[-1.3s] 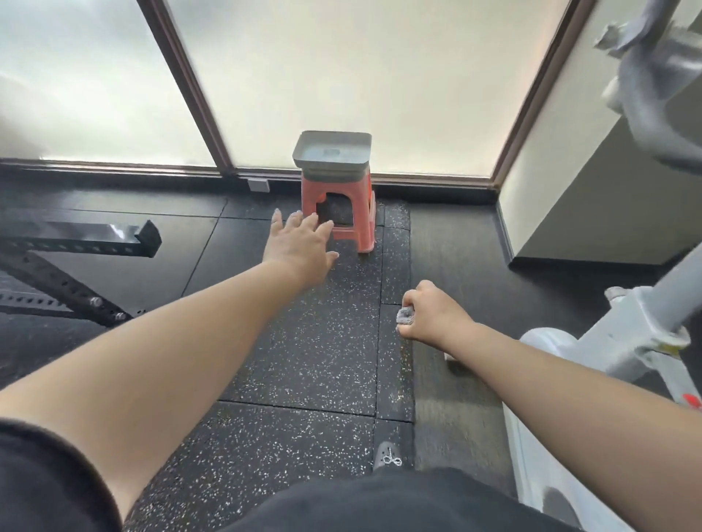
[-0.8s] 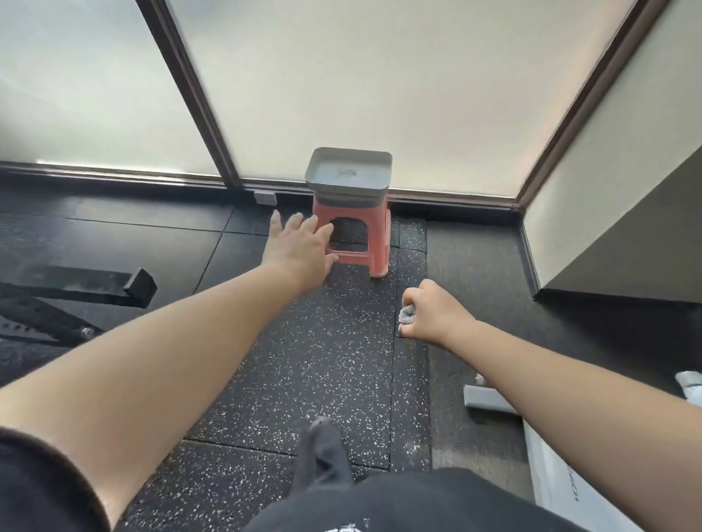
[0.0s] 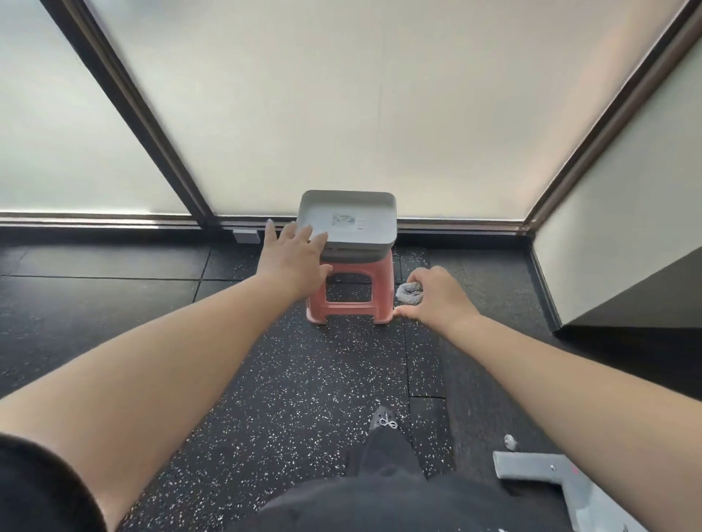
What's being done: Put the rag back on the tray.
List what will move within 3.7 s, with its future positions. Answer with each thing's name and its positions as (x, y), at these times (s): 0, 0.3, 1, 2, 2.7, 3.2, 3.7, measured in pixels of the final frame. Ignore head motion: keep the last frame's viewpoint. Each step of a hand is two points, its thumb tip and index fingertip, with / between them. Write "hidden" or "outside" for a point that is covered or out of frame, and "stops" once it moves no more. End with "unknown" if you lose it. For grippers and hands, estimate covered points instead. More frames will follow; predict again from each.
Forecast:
small gray rag: (409, 293) (410, 234) (387, 176) (353, 192) (350, 213) stops
left hand: (332, 261)/(325, 227) (346, 208)/(340, 175) (344, 156)/(342, 135) (348, 191)/(348, 184) (336, 213)/(334, 211) (333, 219)/(335, 216) (344, 217)/(347, 208)
right hand: (392, 313)/(407, 287) (399, 247)/(406, 227) (374, 183)/(384, 175) (361, 193)/(361, 191) (362, 211)/(361, 205) (359, 224)/(356, 218) (355, 232)/(356, 227)

